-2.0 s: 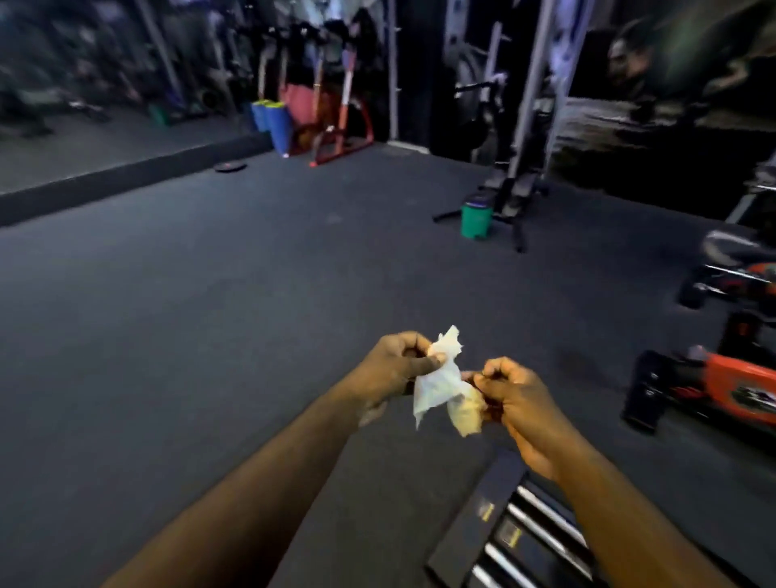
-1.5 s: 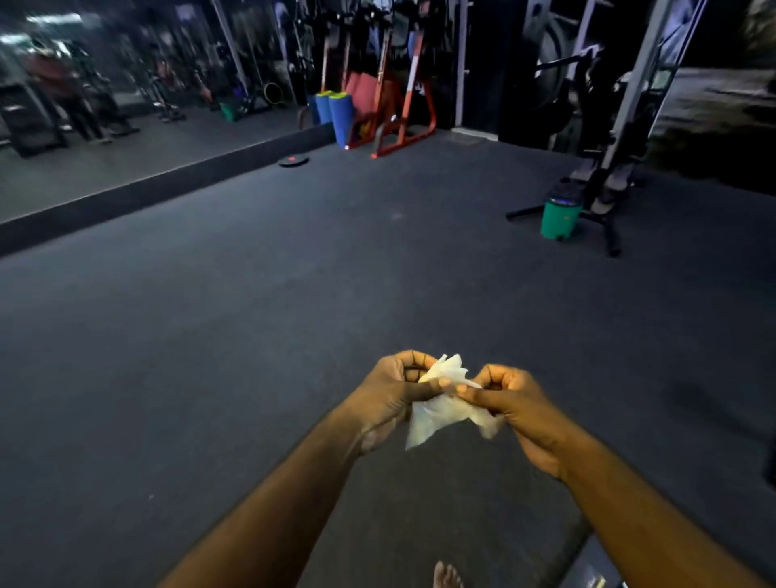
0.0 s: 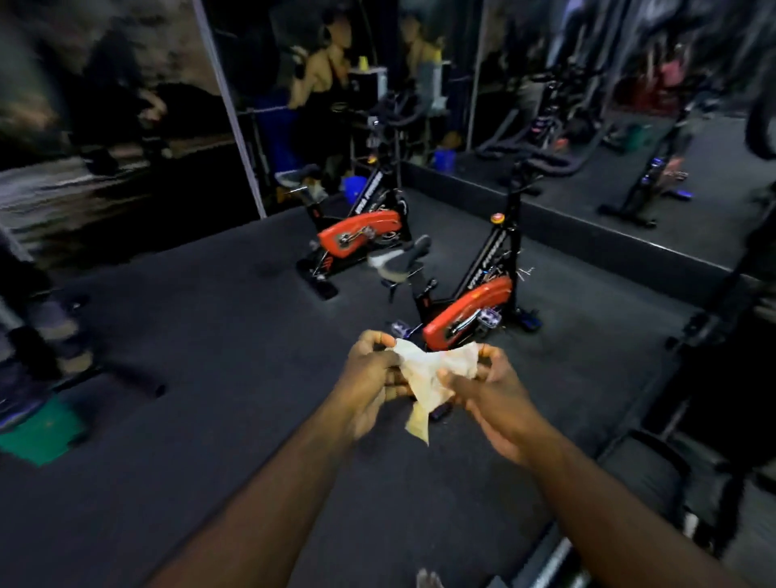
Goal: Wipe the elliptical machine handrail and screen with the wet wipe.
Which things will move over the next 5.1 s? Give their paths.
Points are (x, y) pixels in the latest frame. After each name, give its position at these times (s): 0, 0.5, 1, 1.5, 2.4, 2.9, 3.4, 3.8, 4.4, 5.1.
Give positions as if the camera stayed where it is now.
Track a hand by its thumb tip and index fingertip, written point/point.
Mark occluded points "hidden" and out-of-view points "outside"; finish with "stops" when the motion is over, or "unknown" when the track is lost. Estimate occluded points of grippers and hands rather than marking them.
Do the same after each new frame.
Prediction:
white wet wipe: (429, 378) (523, 285) (580, 242) (682, 203) outside outside outside outside outside outside
left hand: (399, 363)/(395, 348) (492, 285)/(498, 270) (566, 226)/(564, 233) (692, 185)/(685, 201) outside outside outside outside outside outside
right hand: (444, 373)/(462, 354) (541, 289)/(551, 258) (598, 234)/(604, 244) (687, 204)/(699, 206) outside outside outside outside outside outside

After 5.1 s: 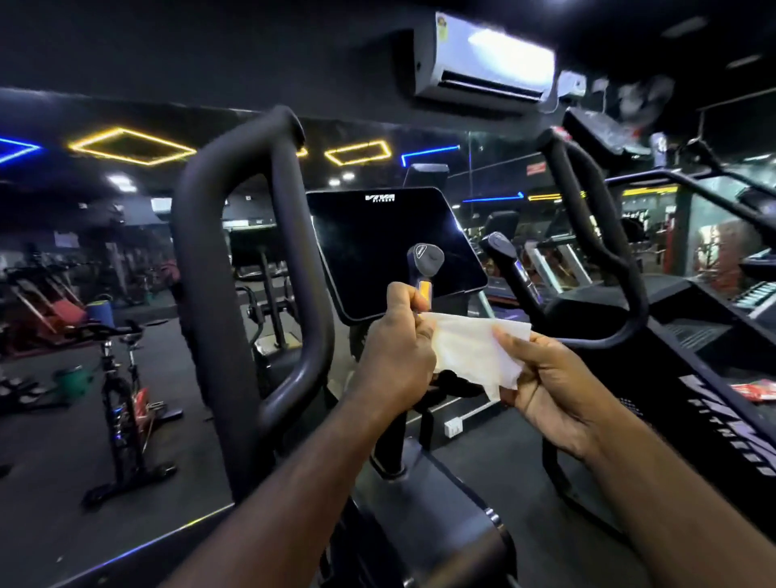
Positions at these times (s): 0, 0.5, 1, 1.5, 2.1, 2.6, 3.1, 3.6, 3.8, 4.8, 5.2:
white wet wipe: (475, 350) (396, 221) (304, 63) (280, 116) (277, 111) (264, 112) (315, 155) (315, 168) (316, 165) (230, 120) (219, 136)
left hand: (424, 318)/(425, 308) (305, 157)/(298, 150) (235, 103)/(233, 149) (216, 122)/(222, 165) (210, 136)/(227, 164) (210, 139)/(224, 172) (214, 138)/(227, 175) (215, 135)/(224, 174) (212, 131)/(226, 173) (167, 194)/(242, 251) (163, 195)/(242, 244)
right hand: (497, 332)/(472, 330) (409, 202)/(396, 206) (324, 51)/(311, 18) (266, 105)/(253, 131) (276, 104)/(257, 118) (271, 102)/(244, 122) (330, 144)/(309, 129) (325, 161)/(300, 150) (310, 174)/(304, 148) (252, 135)/(222, 99) (216, 139)/(206, 131)

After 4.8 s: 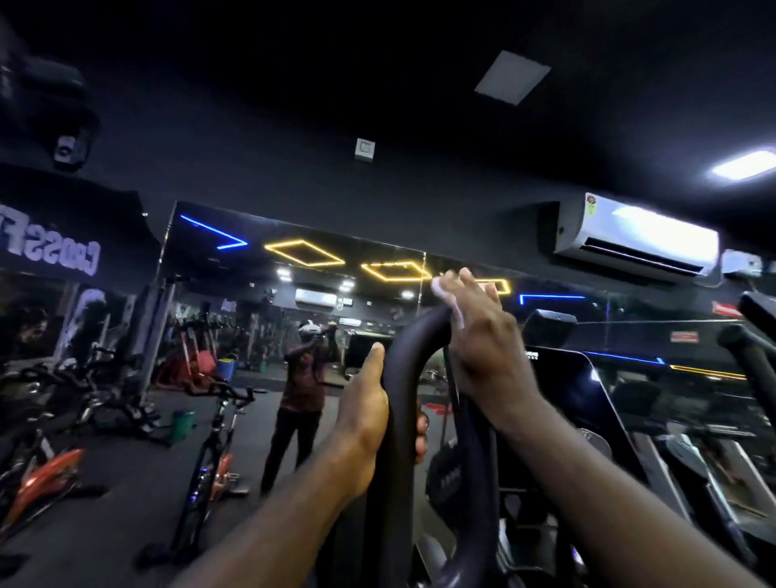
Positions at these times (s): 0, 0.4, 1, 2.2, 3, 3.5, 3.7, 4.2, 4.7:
white wet wipe: (446, 295) (437, 307) (387, 319) (470, 331) (408, 393) (384, 473) (391, 396) (402, 401) (418, 423)
left hand: (382, 343)/(430, 411) (378, 343)/(429, 402) (374, 426)/(417, 502) (367, 419)/(428, 489) (381, 285)/(398, 337) (428, 299)/(439, 350) (426, 304)/(442, 350) (427, 301)/(433, 352) (418, 325)/(416, 371)
right hand: (462, 310)/(445, 278) (437, 312)/(425, 300) (405, 338)/(389, 314) (465, 352)/(487, 315) (402, 438)/(416, 386) (394, 550)/(358, 496) (405, 451)/(378, 420) (389, 474)/(366, 440) (423, 444)/(424, 408)

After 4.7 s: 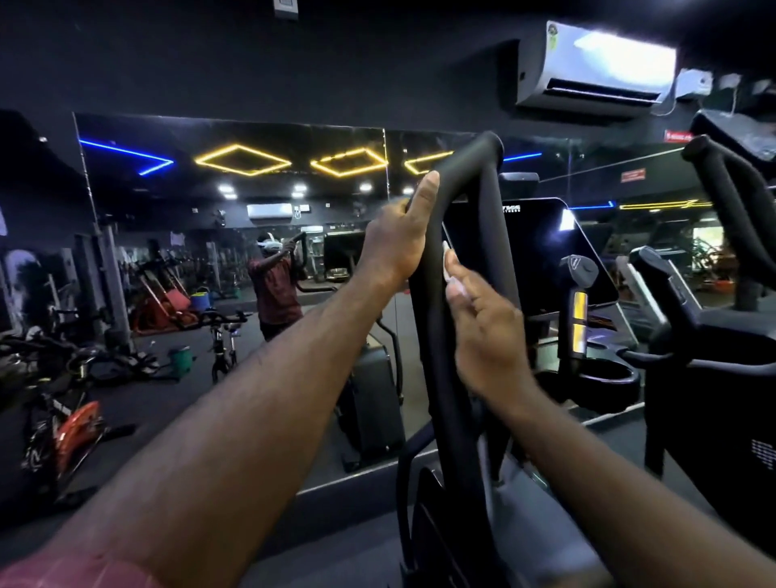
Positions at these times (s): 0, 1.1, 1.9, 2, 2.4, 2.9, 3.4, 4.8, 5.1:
white wet wipe: (449, 267) (444, 386) (425, 468) (429, 477) (477, 461) (490, 458) (488, 377) (530, 384) (478, 376)
left hand: (432, 177)/(435, 225) (431, 228)/(417, 238) (435, 285)/(448, 330) (433, 287)/(447, 336) (435, 287)/(436, 338) (450, 291)/(446, 319) (448, 290)/(441, 319) (452, 292)/(439, 306) (449, 292)/(438, 305)
right hand: (458, 282)/(451, 254) (448, 436)/(417, 403) (453, 441)/(447, 445) (461, 449)/(440, 452) (490, 467)/(462, 464) (511, 457)/(485, 423) (517, 392)/(487, 377) (517, 396)/(514, 381) (487, 419)/(478, 387)

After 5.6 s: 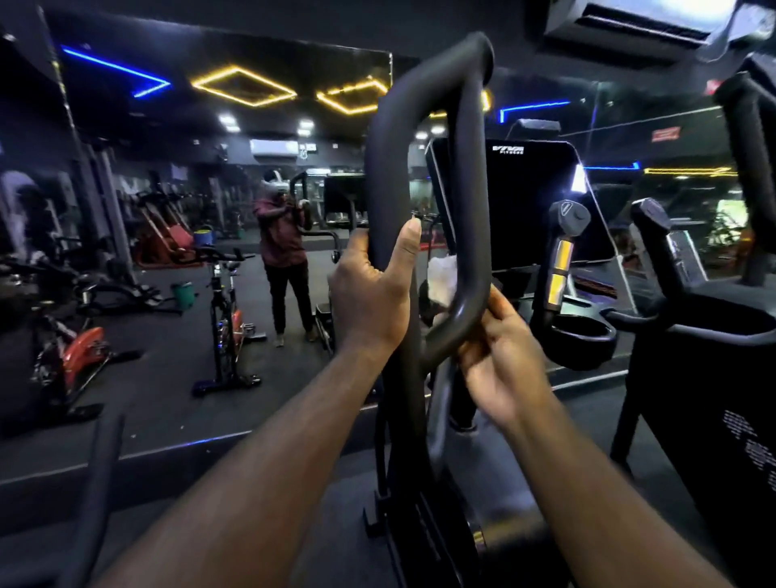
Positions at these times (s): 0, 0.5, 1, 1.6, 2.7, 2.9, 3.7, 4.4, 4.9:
white wet wipe: (444, 280) (458, 292) (468, 201) (474, 139) (477, 141) (486, 84) (481, 154) (502, 224) (454, 142)
left hand: (410, 221)/(401, 235) (423, 231)/(402, 230) (429, 252)/(395, 248) (422, 262)/(403, 255) (428, 268)/(403, 260) (416, 266)/(390, 255) (426, 270)/(398, 253) (389, 223)/(400, 237) (381, 229)/(399, 264)
right hand: (468, 313)/(465, 285) (483, 346)/(463, 311) (494, 239)/(463, 229) (488, 188)/(451, 174) (495, 181)/(483, 155) (506, 149)/(499, 95) (482, 203)/(477, 155) (513, 263)/(519, 230) (465, 206)/(436, 187)

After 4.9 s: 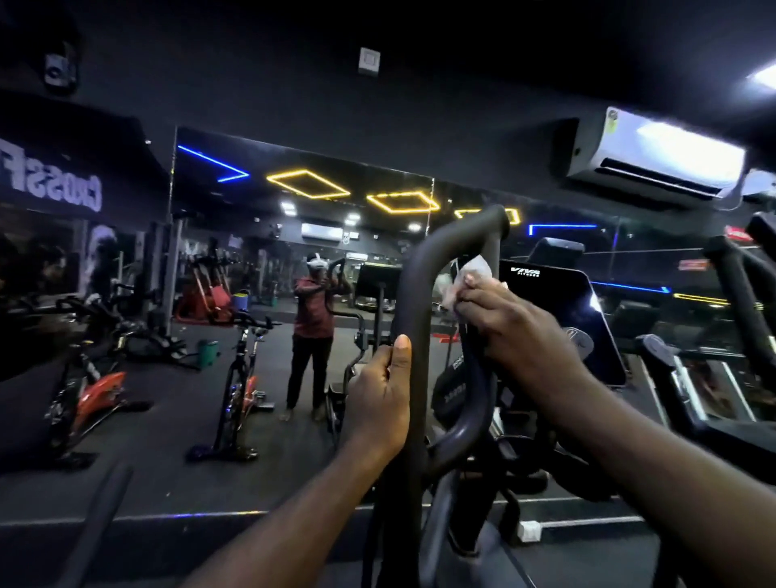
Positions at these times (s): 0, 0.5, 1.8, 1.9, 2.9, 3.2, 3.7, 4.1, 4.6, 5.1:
white wet wipe: (468, 279) (431, 363) hidden hidden (394, 343) (392, 382) (390, 481) (378, 510) outside (416, 584)
left hand: (402, 339)/(413, 368) (378, 389)/(405, 443) (412, 362)/(428, 420) (415, 372)/(423, 421) (415, 492)/(412, 540) (418, 560)/(439, 564) (399, 560)/(412, 565) (385, 553)/(417, 564) (390, 549)/(413, 569) (388, 405)/(433, 445)
right hand: (473, 328)/(451, 310) (444, 381)/(430, 353) (420, 246)/(421, 248) (408, 264)/(409, 269) (376, 393)/(402, 399) (384, 423)/(393, 425) (372, 538)/(384, 537) (382, 562)/(374, 533) outside/(426, 570) (404, 586)/(422, 555)

